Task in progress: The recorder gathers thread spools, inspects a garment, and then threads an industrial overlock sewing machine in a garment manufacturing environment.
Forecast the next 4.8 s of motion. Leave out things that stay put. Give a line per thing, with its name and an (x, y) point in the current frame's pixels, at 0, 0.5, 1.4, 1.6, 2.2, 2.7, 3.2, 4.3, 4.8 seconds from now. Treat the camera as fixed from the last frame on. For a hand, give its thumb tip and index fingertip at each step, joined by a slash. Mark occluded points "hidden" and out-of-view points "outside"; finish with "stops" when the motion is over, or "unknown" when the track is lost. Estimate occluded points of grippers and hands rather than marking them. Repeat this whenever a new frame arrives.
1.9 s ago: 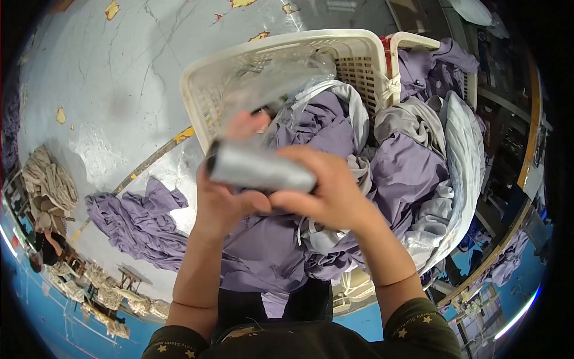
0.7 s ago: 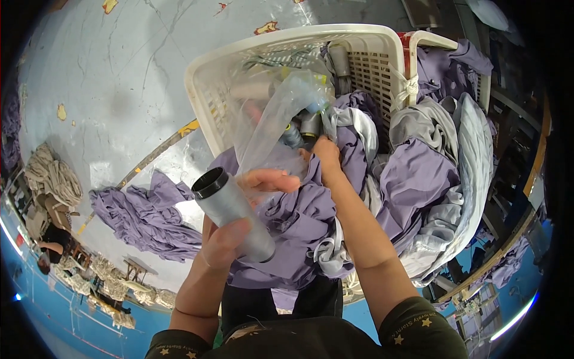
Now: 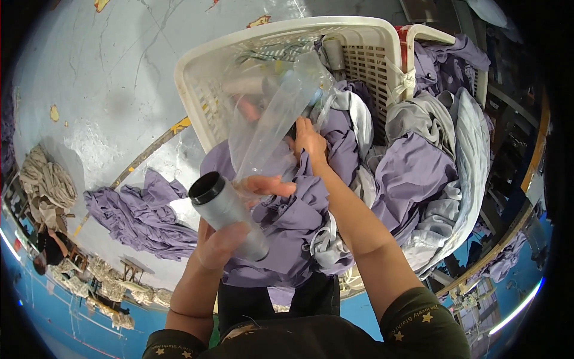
slim gray thread spool: (229, 216) (226, 203) (203, 226) (208, 224) (208, 201) (200, 197) (209, 238) (222, 257) (235, 251)
thick gray thread spool with blue label: hidden hidden (270, 224) (283, 225) (286, 213) (283, 211) (287, 254) (280, 290) (286, 275)
blue-gray thread spool with yellow core: (288, 128) (288, 128) (288, 128) (288, 128) (288, 128) (288, 128) (288, 128) (299, 150) (297, 146)
clear plastic bag of spools: (274, 117) (282, 111) (271, 121) (273, 121) (274, 109) (263, 109) (268, 133) (281, 137) (276, 143)
light blue thread spool: (307, 90) (307, 90) (307, 90) (307, 90) (306, 78) (293, 90) (295, 113) (267, 90) (267, 90)
left hand: (237, 230)/(267, 177) (230, 214)/(257, 155) (261, 237)/(224, 208) (278, 244)/(240, 210) (266, 235)/(246, 125) (269, 236)/(214, 109) (265, 281)/(231, 155) (257, 316)/(275, 198) (275, 299)/(275, 181)
right hand: (291, 138)/(297, 115) (277, 111)/(294, 97) (301, 140)/(295, 126) (286, 128)/(290, 128) (310, 98)/(325, 69) (294, 96)/(305, 71) (293, 139)/(297, 135) (303, 179)/(308, 154) (299, 169)/(310, 148)

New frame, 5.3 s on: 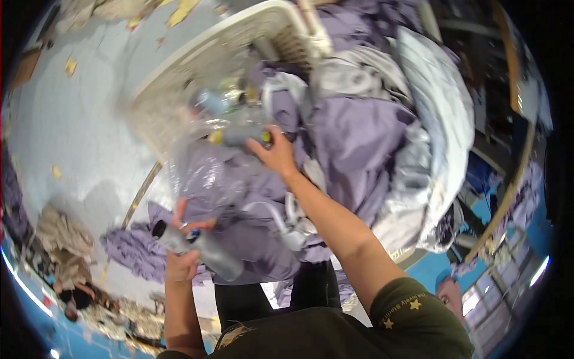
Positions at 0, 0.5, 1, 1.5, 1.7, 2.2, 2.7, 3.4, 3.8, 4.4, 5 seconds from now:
slim gray thread spool: (170, 237) (170, 231) (180, 276) outside outside outside outside (399, 351) (402, 347) (413, 339) (442, 315)
thick gray thread spool with blue label: (215, 255) (205, 237) (210, 269) outside outside outside (407, 358) (400, 350) (403, 346) (414, 337) (442, 314)
blue-gray thread spool with yellow core: (242, 136) (370, 197) (428, 288) outside outside outside outside outside outside (406, 342) (456, 305)
left hand: (209, 261)/(191, 204) (185, 232)/(181, 206) (193, 278)/(175, 242) outside outside outside outside (392, 356)/(402, 347) (396, 351)/(405, 344) (408, 341)/(417, 336) (437, 319)/(444, 311)
right hand: (248, 144)/(262, 129) (374, 182)/(357, 169) (435, 253)/(421, 245) (447, 329)/(433, 323) outside/(409, 354) outside outside outside/(401, 358) outside/(400, 355) (410, 343)/(410, 336) (457, 307)/(460, 303)

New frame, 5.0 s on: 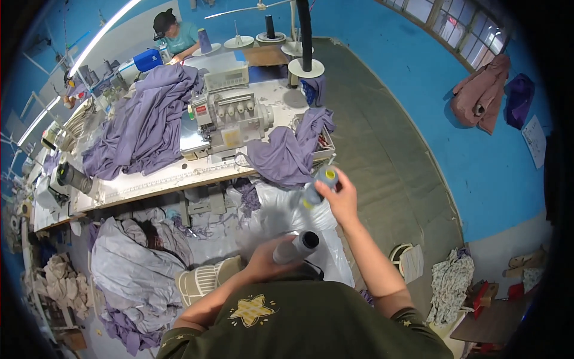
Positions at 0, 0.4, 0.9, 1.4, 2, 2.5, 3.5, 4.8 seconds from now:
slim gray thread spool: (264, 261) (253, 202) (264, 172) (248, 158) (230, 142) (251, 151) (241, 138) (283, 142)
thick gray thread spool with blue label: (296, 247) (270, 194) (277, 168) (254, 157) (249, 143) (269, 154) (250, 124) (322, 144)
blue-gray thread spool with yellow core: (319, 187) (288, 114) stops
left hand: (298, 266)/(296, 239) (271, 212)/(260, 192) (283, 179)/(272, 166) (263, 169)/(253, 154) (245, 156)/(246, 141) (264, 167)/(267, 151) (254, 142)/(244, 128) (283, 149)/(280, 138)
right hand: (317, 184)/(325, 169) (283, 109)/(293, 100) (286, 109)/(297, 97) (274, 183)/(268, 182) (267, 162)/(268, 166) (326, 149)/(325, 145) (292, 113)/(290, 113) (334, 132)/(317, 134)

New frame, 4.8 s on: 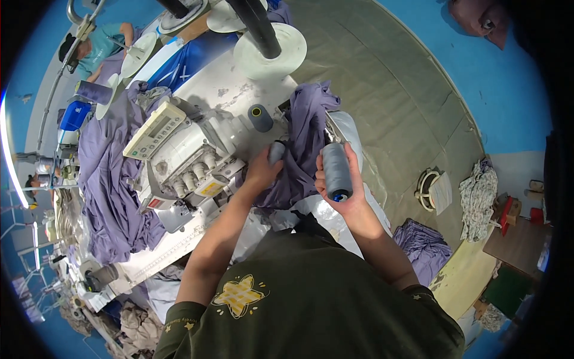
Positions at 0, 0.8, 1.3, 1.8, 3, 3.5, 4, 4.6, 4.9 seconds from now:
slim gray thread spool: (276, 153) (269, 146) (259, 142) stops
thick gray thread spool with blue label: (336, 171) (297, 171) (296, 171) (292, 173) (260, 167) (261, 164) (257, 158) hidden hidden
purple garment: (303, 144) (303, 144) (303, 144) (303, 144) (303, 144) (303, 144) (319, 143) (310, 157) (282, 174)
red-handled thread snips: hidden hidden hidden hidden (327, 157) (333, 159) (354, 170) (275, 212) (344, 180)
left hand: (280, 162)/(269, 145) (264, 158)/(258, 152) (265, 150)/(252, 136) (272, 160)/(260, 139) (266, 170)/(257, 155) (267, 169)/(257, 153) (262, 167)/(253, 148) (287, 182)/(277, 153) (244, 167)/(259, 150)
right hand: (349, 143)/(325, 155) (305, 142)/(292, 152) (302, 144)/(289, 153) (301, 147)/(287, 156) (316, 162)/(324, 155) (320, 164)/(322, 161) (337, 168)/(342, 159) (285, 212)/(285, 200) (318, 187)/(328, 170)

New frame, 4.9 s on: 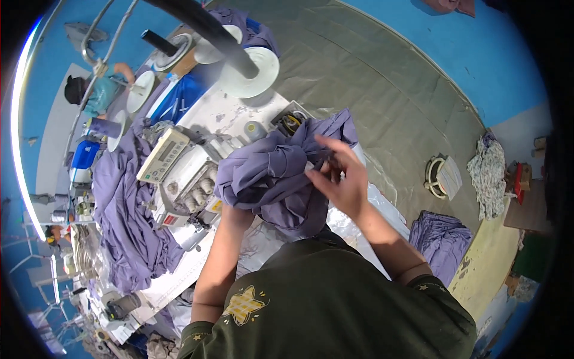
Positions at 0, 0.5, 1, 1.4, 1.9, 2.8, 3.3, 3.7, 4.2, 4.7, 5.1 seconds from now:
purple garment: (278, 175) (271, 211) (332, 258) (373, 267) (343, 249) (385, 223) (364, 230) (365, 218) (373, 216) (356, 238) (344, 221)
red-handled thread snips: (332, 168) (364, 134) (394, 177) (479, 202) (472, 188) (508, 190) (501, 197) (440, 208) (371, 214) (393, 234) (364, 214)
left hand: (245, 174)/(256, 159) (233, 187)/(245, 164) (278, 161)/(325, 149) (288, 130)/(333, 131) (263, 128)/(304, 119) (264, 120)/(291, 105) (249, 129)/(272, 112) (330, 205)/(336, 188) (343, 224)/(347, 199) (333, 220)/(343, 202) (329, 192)/(346, 189)
right hand: (310, 179)/(315, 162) (335, 158)/(358, 154) (364, 195)/(387, 194) (454, 202)/(460, 210) (460, 188)/(460, 188) (503, 185)/(502, 188) (505, 189)/(505, 191) (439, 202)/(438, 206) (352, 218)/(358, 222) (361, 232)/(376, 231) (331, 234)/(357, 219)

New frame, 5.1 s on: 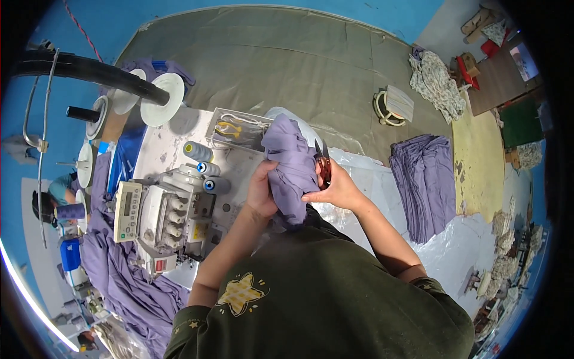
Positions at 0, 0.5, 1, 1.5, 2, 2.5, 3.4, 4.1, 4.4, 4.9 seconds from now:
purple garment: (291, 169) (291, 154) (233, 226) outside outside outside outside hidden outside hidden
red-handled thread snips: (324, 165) (332, 148) (266, 206) (193, 268) (194, 314) (201, 310) (205, 323) (184, 345) (187, 350) (200, 333)
left hand: (277, 162)/(294, 153) (275, 154)/(291, 142) (213, 283)/(202, 225) outside/(197, 354) outside (218, 357)/(217, 356) outside outside outside (197, 346)/(192, 341)
right hand: (304, 200)/(321, 173) (317, 174)/(322, 153) (284, 210)/(251, 190) (214, 275)/(209, 269) (211, 317)/(207, 313) (218, 316)/(221, 314) (218, 326)/(216, 322) (193, 350)/(194, 345) (197, 353)/(197, 351) (202, 338)/(208, 337)

